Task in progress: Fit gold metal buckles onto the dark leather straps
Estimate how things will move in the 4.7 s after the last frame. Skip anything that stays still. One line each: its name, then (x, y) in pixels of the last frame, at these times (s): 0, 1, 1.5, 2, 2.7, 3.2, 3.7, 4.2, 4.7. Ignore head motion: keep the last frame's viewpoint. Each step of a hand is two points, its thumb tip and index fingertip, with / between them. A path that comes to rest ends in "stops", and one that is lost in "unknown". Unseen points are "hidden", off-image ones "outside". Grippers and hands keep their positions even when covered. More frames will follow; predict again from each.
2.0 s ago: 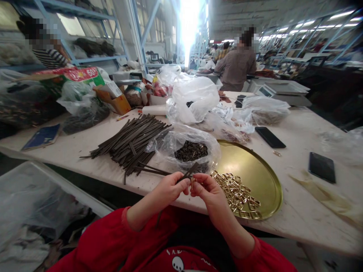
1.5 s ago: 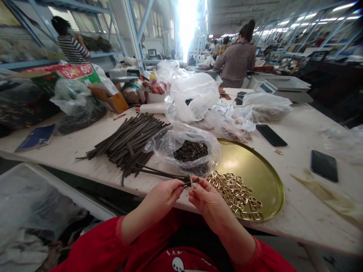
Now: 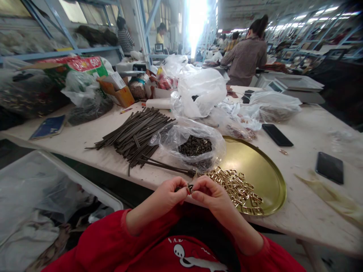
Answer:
dark leather strap: (179, 189) hidden hidden (183, 186) (177, 167) (184, 169) (183, 169) (183, 174) (185, 173)
gold metal buckle: (189, 189) hidden hidden (190, 188) (187, 166) (188, 171) (188, 172) (188, 176) (188, 178)
small dark leather loop: hidden hidden hidden hidden hidden (200, 147) (192, 167) (188, 172) (187, 172)

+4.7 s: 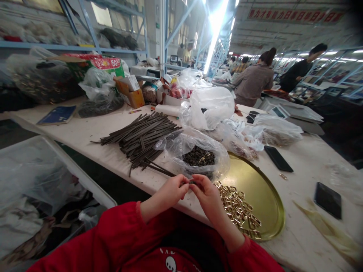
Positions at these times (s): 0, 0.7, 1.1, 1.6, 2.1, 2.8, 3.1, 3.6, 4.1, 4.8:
dark leather strap: (189, 183) (190, 189) (190, 200) (190, 194) (192, 197) (191, 202) (190, 210) (191, 215) (191, 216) (189, 224)
gold metal buckle: (192, 188) (193, 192) (192, 197) (196, 193) (198, 197) (196, 203) (202, 211) (204, 214) (204, 216) (201, 224)
small dark leather loop: (192, 181) (193, 188) (192, 196) (195, 191) (195, 196) (194, 203) (194, 212) (193, 216) (193, 216) (192, 224)
left hand: (190, 186)/(190, 187) (189, 195)/(194, 183) (190, 196)/(192, 182) (193, 197)/(192, 196) (189, 198)/(191, 205) (195, 204)/(195, 202) (194, 213)/(194, 207) (191, 216)/(188, 224) (191, 219)/(188, 231) (191, 228)/(190, 241)
right hand: (191, 185)/(192, 178) (197, 190)/(193, 186) (195, 199)/(191, 190) (197, 191)/(197, 184) (191, 199)/(192, 194) (199, 198)/(199, 203) (197, 210)/(197, 212) (197, 213)/(197, 215) (198, 214)/(197, 217) (195, 224)/(190, 218)

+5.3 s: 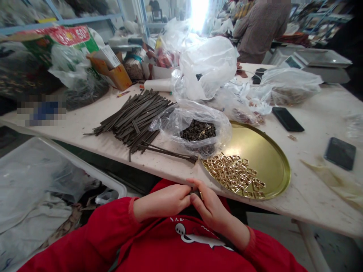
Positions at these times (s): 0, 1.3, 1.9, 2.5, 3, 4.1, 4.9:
dark leather strap: (192, 192) (189, 193) (161, 173) (163, 162) (166, 153) stops
gold metal buckle: (198, 193) (200, 196) (200, 160) hidden hidden hidden hidden
dark leather strap: hidden hidden hidden hidden (127, 106) (177, 145) (177, 187)
left hand: (194, 198)/(194, 202) (198, 198)/(195, 206) (182, 151)/(181, 154) (136, 114)/(134, 114) (134, 113)/(133, 113) (183, 139)/(186, 147) (190, 177)/(200, 176)
right hand: (192, 198)/(187, 183) (204, 198)/(203, 193) (193, 156)/(192, 153) unknown

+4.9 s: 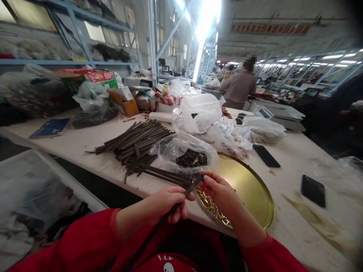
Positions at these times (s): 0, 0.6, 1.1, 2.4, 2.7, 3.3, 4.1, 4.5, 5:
dark leather strap: (173, 209) (172, 209) (172, 209) (184, 192) (183, 193) (180, 207) (177, 210) (175, 216) (174, 222)
small dark leather loop: (201, 178) (195, 181) (192, 183) (194, 183) (193, 186) (192, 186) stops
left hand: (185, 200)/(193, 200) (184, 200)/(191, 200) (184, 199)/(191, 201) (184, 196)/(188, 199) (186, 197)/(188, 196) (186, 211)/(194, 203) (184, 212)/(194, 203) (180, 219)/(192, 204) (179, 219)/(192, 204)
right hand: (205, 178)/(202, 173) (197, 180)/(195, 177) (195, 181)/(193, 179) (197, 182)/(195, 180) (195, 185)/(193, 183) (195, 187)/(194, 185) stops

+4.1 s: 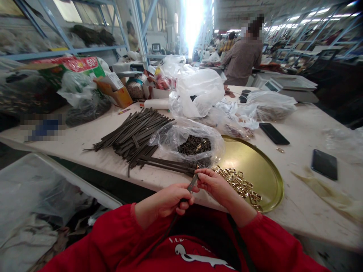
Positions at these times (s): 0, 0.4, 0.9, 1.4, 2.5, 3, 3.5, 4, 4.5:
dark leather strap: (183, 199) (181, 206) (181, 211) (179, 211) (189, 189) (186, 176) (189, 175) (199, 180) (197, 187)
small dark leather loop: (196, 175) (196, 176) (196, 177) (195, 177) (192, 188) hidden hidden hidden hidden
gold metal buckle: hidden hidden hidden hidden hidden hidden (216, 167) (215, 171) (210, 180)
left hand: (190, 202)/(199, 191) (186, 209)/(198, 193) (185, 209)/(198, 192) (188, 206)/(197, 193) (190, 191)/(192, 202) (186, 179)/(187, 183) (190, 178)/(189, 183) (198, 184)/(200, 188) (195, 189)/(199, 196)
right hand: (198, 174)/(196, 173) (198, 175)/(197, 174) (197, 176)/(196, 174) (197, 176)/(196, 174) (196, 186)/(195, 184) (203, 178)/(201, 178) (217, 167)/(219, 169) (216, 173)/(220, 175) (207, 184)/(210, 175)

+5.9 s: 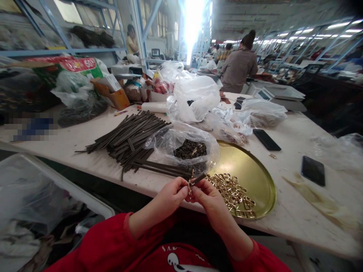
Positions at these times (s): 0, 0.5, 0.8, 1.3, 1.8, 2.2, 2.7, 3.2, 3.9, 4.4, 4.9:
dark leather strap: (192, 183) (193, 186) (193, 186) (186, 187) (186, 189) (185, 193) (185, 196) (186, 201) (173, 175) (171, 166) (180, 172)
gold metal buckle: (189, 188) (190, 190) (188, 191) (188, 188) (188, 189) (188, 192) (187, 187) (192, 198) (182, 173) (179, 163) (183, 177)
small dark leather loop: hidden hidden hidden hidden hidden hidden hidden hidden (187, 144) (184, 150) (185, 170)
left hand: (189, 188)/(190, 192) (192, 193)/(192, 196) (191, 191)/(188, 195) (189, 189)/(187, 195) (186, 193)/(187, 196) (185, 198)/(189, 200) (189, 191)/(190, 196) (185, 203)/(189, 182) (181, 173)/(181, 178) (179, 163)/(179, 167) (185, 172)/(185, 176)
right hand: (192, 188)/(191, 186) (191, 194)/(191, 193) (193, 188)/(195, 189) (192, 190)/(189, 187) (191, 191)/(192, 192) (192, 194)/(192, 193) (191, 200)/(185, 188) (194, 198)/(191, 189) (190, 148)/(187, 147) (185, 150)/(186, 150) (186, 169)/(189, 170)

